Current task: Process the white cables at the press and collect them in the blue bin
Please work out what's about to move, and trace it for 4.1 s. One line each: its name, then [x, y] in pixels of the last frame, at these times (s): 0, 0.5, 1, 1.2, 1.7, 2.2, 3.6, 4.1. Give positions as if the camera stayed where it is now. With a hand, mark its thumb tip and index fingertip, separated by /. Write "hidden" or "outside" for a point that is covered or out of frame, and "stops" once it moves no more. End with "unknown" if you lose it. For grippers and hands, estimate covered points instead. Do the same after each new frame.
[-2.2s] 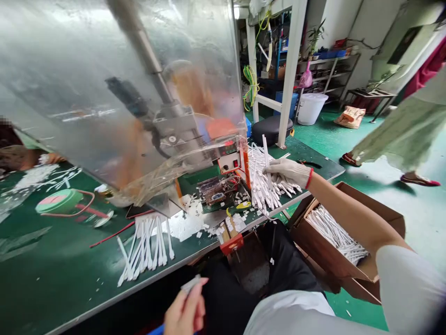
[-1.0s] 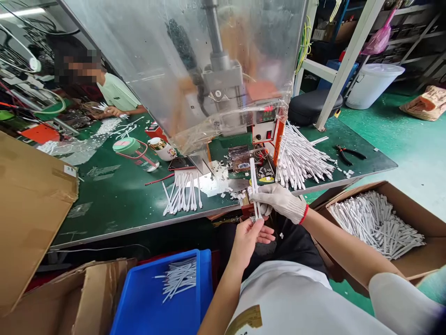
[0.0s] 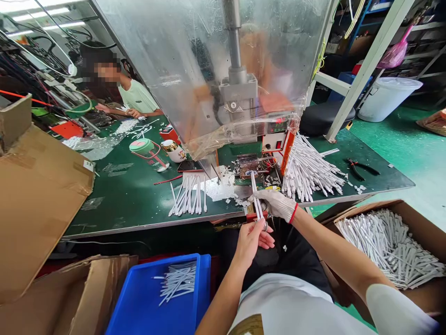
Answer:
right hand: [252, 194]/[251, 200] [253, 190]/[252, 197] [253, 187]/[250, 192] [251, 180]/[248, 185] [250, 180]/[249, 186] [251, 182]/[250, 189] [254, 187]/[252, 193] [252, 186]/[253, 190]

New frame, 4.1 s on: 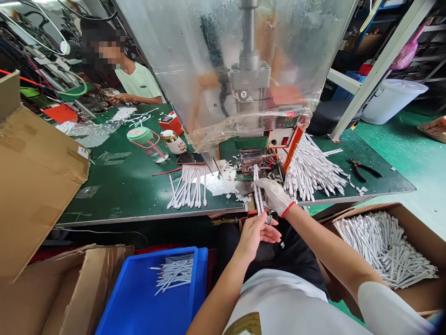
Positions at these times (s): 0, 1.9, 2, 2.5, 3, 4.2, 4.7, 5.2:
pair of white cables: [258, 191] [258, 191] [257, 191] [257, 192] [257, 193] [255, 242] [206, 225] hidden
left hand: [267, 210]/[277, 224] [267, 211]/[278, 225] [267, 211]/[278, 224] [267, 210]/[277, 224] [264, 206]/[277, 221] [253, 279]/[257, 294] [211, 255]/[216, 255] [194, 205]/[189, 215]
right hand: [254, 182]/[255, 186] [254, 194]/[257, 202] [253, 193]/[256, 202] [254, 192]/[256, 198] [254, 178]/[255, 182] [324, 150]/[314, 163] [306, 196]/[303, 196] [326, 150]/[329, 150]

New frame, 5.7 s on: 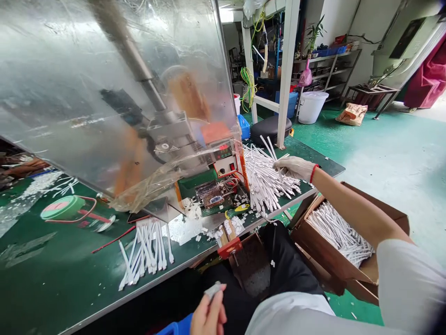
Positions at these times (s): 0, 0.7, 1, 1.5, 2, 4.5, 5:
pair of white cables: [272, 154] [242, 221] [236, 223] [221, 225] [221, 226] hidden [150, 246]
right hand: [273, 166]/[276, 171] [239, 234]/[245, 237] [236, 238]/[240, 242] [216, 227]/[224, 228] [217, 228]/[224, 228] [266, 186]/[269, 190] unknown

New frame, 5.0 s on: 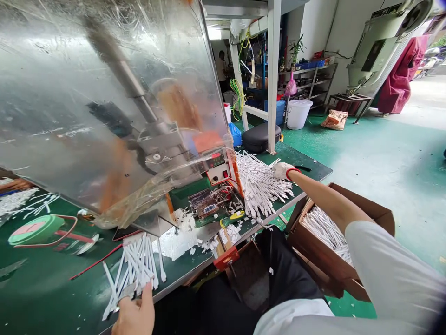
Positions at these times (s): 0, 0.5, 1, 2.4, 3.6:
pair of white cables: hidden [272, 188] [244, 223] [217, 235] [218, 237]

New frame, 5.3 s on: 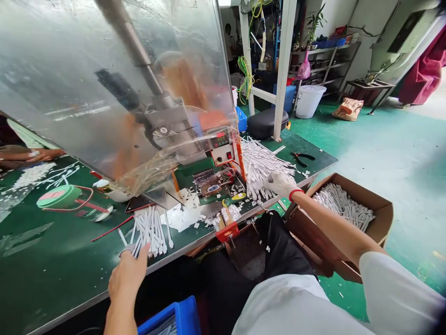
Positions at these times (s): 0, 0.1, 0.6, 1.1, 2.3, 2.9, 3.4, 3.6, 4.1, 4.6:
pair of white cables: hidden hidden [270, 203] hidden [231, 215] [226, 215] [215, 212] stops
left hand: [149, 242]/[140, 255] [153, 247]/[148, 260] [235, 261]/[240, 261] [254, 250]/[258, 253] [243, 248]/[250, 246] [239, 245]/[247, 248] [227, 231]/[239, 241] [227, 231]/[239, 241] [228, 229]/[240, 237] [224, 227]/[240, 237]
right hand: [270, 174]/[270, 176] [269, 175]/[270, 175] [269, 204]/[269, 202] unknown

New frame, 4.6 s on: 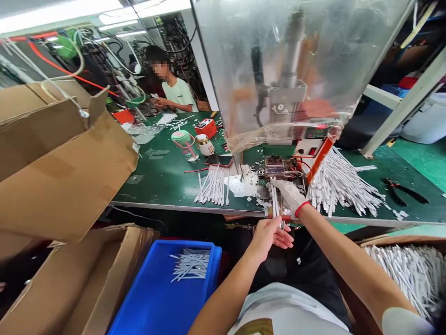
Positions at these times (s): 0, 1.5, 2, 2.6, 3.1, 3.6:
pair of white cables: [275, 199] [261, 260] [211, 182] hidden hidden hidden
pair of white cables: hidden hidden hidden [358, 156] [308, 199] [291, 198]
left hand: [282, 214]/[290, 231] [239, 271]/[236, 288] [215, 191]/[207, 195] [254, 241]/[250, 252] [306, 225]/[302, 238] [293, 228]/[293, 231]
right hand: [270, 180]/[268, 185] [353, 160]/[348, 172] [340, 170]/[341, 174] [352, 169]/[357, 171] [303, 205]/[306, 209] [287, 202]/[290, 206]

